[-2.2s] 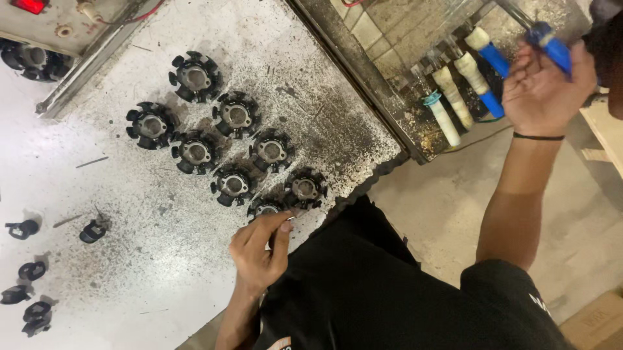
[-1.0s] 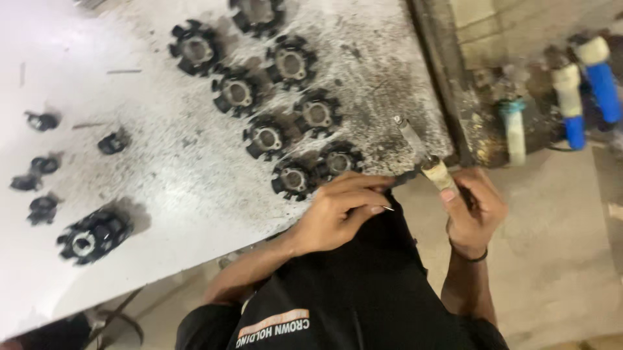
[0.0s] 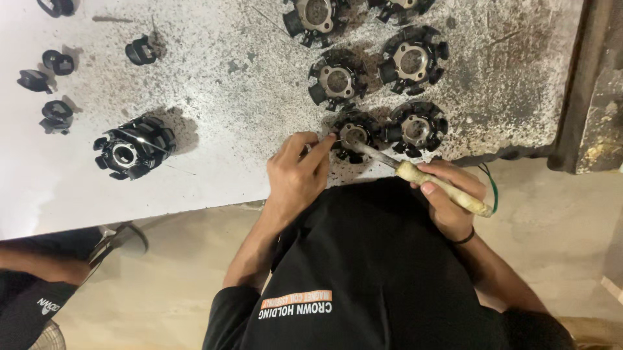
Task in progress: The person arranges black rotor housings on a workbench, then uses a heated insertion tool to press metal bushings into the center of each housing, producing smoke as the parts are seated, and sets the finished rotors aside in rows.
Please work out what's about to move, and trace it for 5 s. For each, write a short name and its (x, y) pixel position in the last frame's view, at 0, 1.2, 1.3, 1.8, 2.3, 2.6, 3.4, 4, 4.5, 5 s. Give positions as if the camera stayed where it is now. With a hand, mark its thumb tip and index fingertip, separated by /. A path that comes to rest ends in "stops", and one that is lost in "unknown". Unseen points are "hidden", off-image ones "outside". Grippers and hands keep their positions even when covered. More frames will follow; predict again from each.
cream-handled soldering iron: (411, 173) (402, 176) (405, 178) (401, 180) (405, 180) (401, 181) (437, 140) (398, 116) (399, 111) (406, 109)
thin solder wire: (336, 139) (336, 144) (336, 143) (337, 143) hidden hidden (298, 167) (312, 79) stops
left hand: (323, 150)/(333, 138) (332, 156)/(333, 145) (332, 157)/(332, 145) (332, 162)/(334, 147) (329, 162)/(334, 146) (327, 158)/(332, 145) (288, 159)/(291, 152) (313, 100)/(314, 88) (314, 100)/(315, 86) (316, 99)/(318, 85)
right hand: (427, 185)/(421, 167) (420, 186)/(413, 170) (423, 184)/(415, 169) (411, 188)/(408, 172) (415, 189)/(413, 173) (417, 190)/(413, 172) (454, 153)/(448, 133) (405, 122)/(401, 105) (408, 117)/(403, 99) (415, 116)/(410, 98)

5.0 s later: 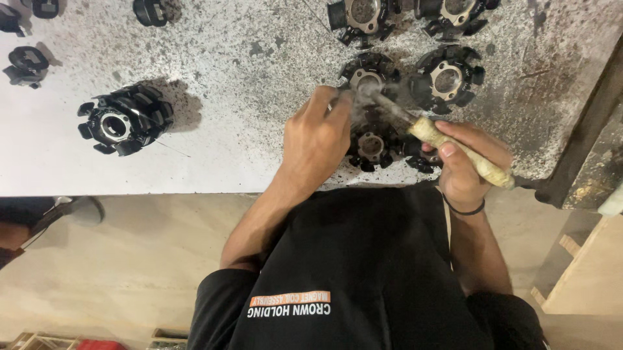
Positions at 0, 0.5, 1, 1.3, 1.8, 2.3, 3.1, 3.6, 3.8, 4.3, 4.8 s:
cream-handled soldering iron: (426, 131) (419, 134) (429, 67) (423, 67) (422, 61) (425, 61) (434, 70) (448, 13) (445, 15) (452, 12) outside
thin solder wire: (345, 86) (345, 85) (344, 47) (343, 21) hidden hidden hidden hidden hidden hidden outside
left hand: (345, 108)/(350, 95) (346, 107)/(348, 95) (307, 69)/(324, 55) (321, 37)/(334, 20) (330, 24)/(338, 16) (335, 28)/(339, 18) (336, 21)/(336, 18) unknown
right hand: (444, 145)/(440, 125) (439, 146)/(436, 127) (451, 80)/(446, 61) (440, 80)/(438, 59) (445, 67)/(438, 49) (449, 68)/(445, 52) (471, 71)/(463, 57) (475, 23)/(467, 2) (465, 30)/(461, 6) (470, 23)/(469, 0) (472, 11)/outside

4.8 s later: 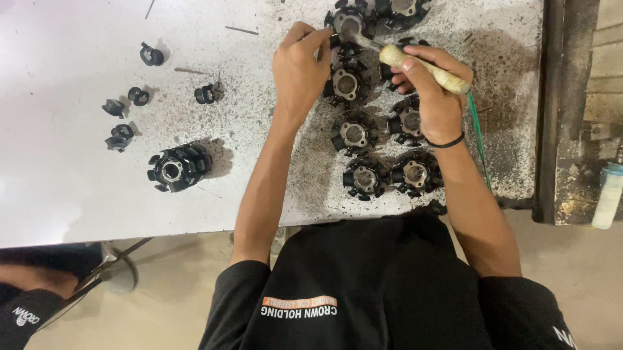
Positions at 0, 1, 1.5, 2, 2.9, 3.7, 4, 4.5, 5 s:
cream-handled soldering iron: (396, 56) (396, 51) (404, 49) (461, 32) (460, 26) (478, 29) (466, 96) (453, 97) (455, 99)
thin solder wire: (333, 34) (337, 32) hidden hidden hidden hidden (394, 59) hidden hidden
right hand: (409, 63)/(405, 50) (413, 53)/(410, 40) (424, 48)/(418, 37) (477, 35)/(476, 20) (475, 26)/(471, 13) (496, 36)/(494, 21) (481, 103)/(480, 91) (470, 104)/(465, 93) (471, 106)/(470, 95)

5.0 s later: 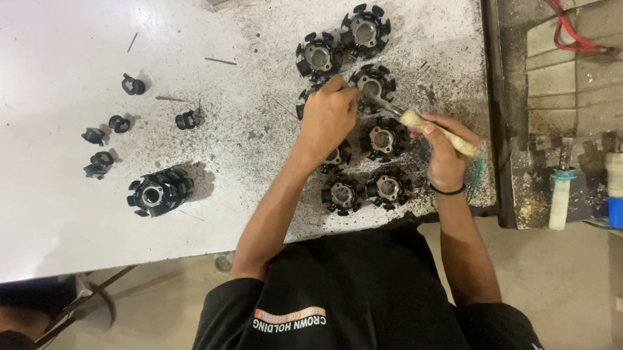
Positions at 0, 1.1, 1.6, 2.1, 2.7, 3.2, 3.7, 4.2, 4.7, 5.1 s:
cream-handled soldering iron: (415, 121) (425, 173) (425, 176) (424, 175) (430, 175) (445, 178) (428, 230) (432, 223) (428, 230) (430, 229)
left hand: (351, 98)/(356, 95) (358, 148)/(363, 142) (363, 155)/(364, 149) (364, 159)/(368, 147) (366, 153)/(370, 147) (365, 152)/(366, 146) (367, 205)/(372, 194) stops
right hand: (429, 126)/(427, 116) (438, 181)/(436, 170) (439, 184)/(437, 175) (439, 183)/(437, 174) (444, 184)/(443, 175) (464, 190)/(461, 178) (445, 243)/(443, 230) (448, 229)/(444, 225) (446, 244)/(444, 231) (446, 245)/(442, 231)

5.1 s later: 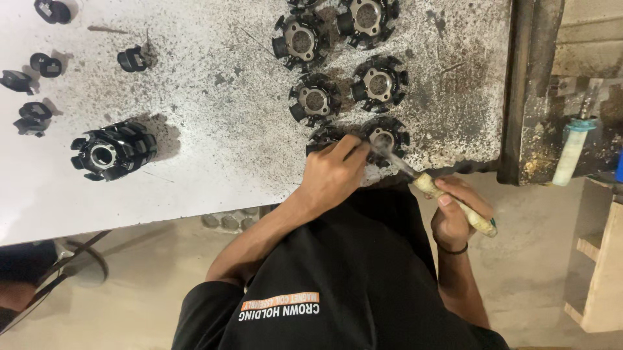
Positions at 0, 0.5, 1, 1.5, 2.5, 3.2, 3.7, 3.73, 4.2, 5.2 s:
cream-handled soldering iron: (426, 184) (456, 166) (458, 119) (433, 123) (446, 125) (423, 126) (394, 128) (392, 127) (386, 126) (331, 157)
black rotor housing with metal hub: (102, 157) (102, 157) (109, 136) (173, 105) (237, 107) (264, 136) stops
black rotor housing with metal hub: (123, 149) (123, 149) (122, 129) (185, 98) (244, 74) stops
black rotor housing with metal hub: (141, 142) (141, 142) (125, 125) (187, 92) (183, 6) (183, 6) (221, 9) (219, 8) outside (188, 8)
left hand: (360, 162)/(365, 148) (154, 165)/(161, 154) (140, 131)/(73, 119) (202, 122)/(129, 77) (251, 128)/(213, 72) (235, 72)/(200, 27) (237, 31)/outside (232, 32)/outside (228, 27)/(198, 1) (234, 148)/(233, 129)
right hand: (443, 201)/(440, 186) (482, 181)/(482, 165) (480, 127)/(473, 120) (461, 134)/(463, 120) (471, 138)/(467, 126) (450, 139)/(446, 124) (423, 142)/(415, 123) (420, 142)/(413, 123) (412, 140)/(406, 122) (347, 164)/(339, 151)

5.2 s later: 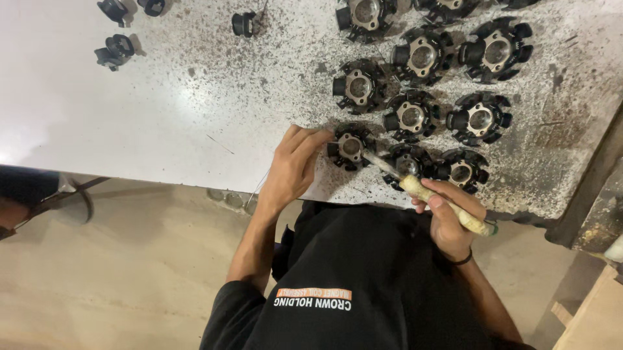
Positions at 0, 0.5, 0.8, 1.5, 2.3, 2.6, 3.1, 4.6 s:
cream-handled soldering iron: (416, 187) (392, 183) (390, 182) (388, 185) (394, 182) (422, 171) (398, 128) (397, 129)
thin solder wire: (333, 143) (335, 149) (335, 147) hidden hidden hidden (342, 91) (345, 82)
left hand: (322, 150)/(330, 133) (324, 157)/(330, 148) (326, 159)/(331, 148) (328, 160)/(335, 144) (332, 158)/(335, 147) (323, 154)/(329, 145) (328, 97)/(338, 84) (336, 92)/(340, 87)
right hand: (432, 198)/(425, 183) (402, 194)/(402, 179) (403, 193)/(401, 178) (400, 196)/(400, 180) (405, 194)/(402, 180) (434, 182)/(429, 168) (413, 137)/(412, 124) (409, 141)/(408, 126)

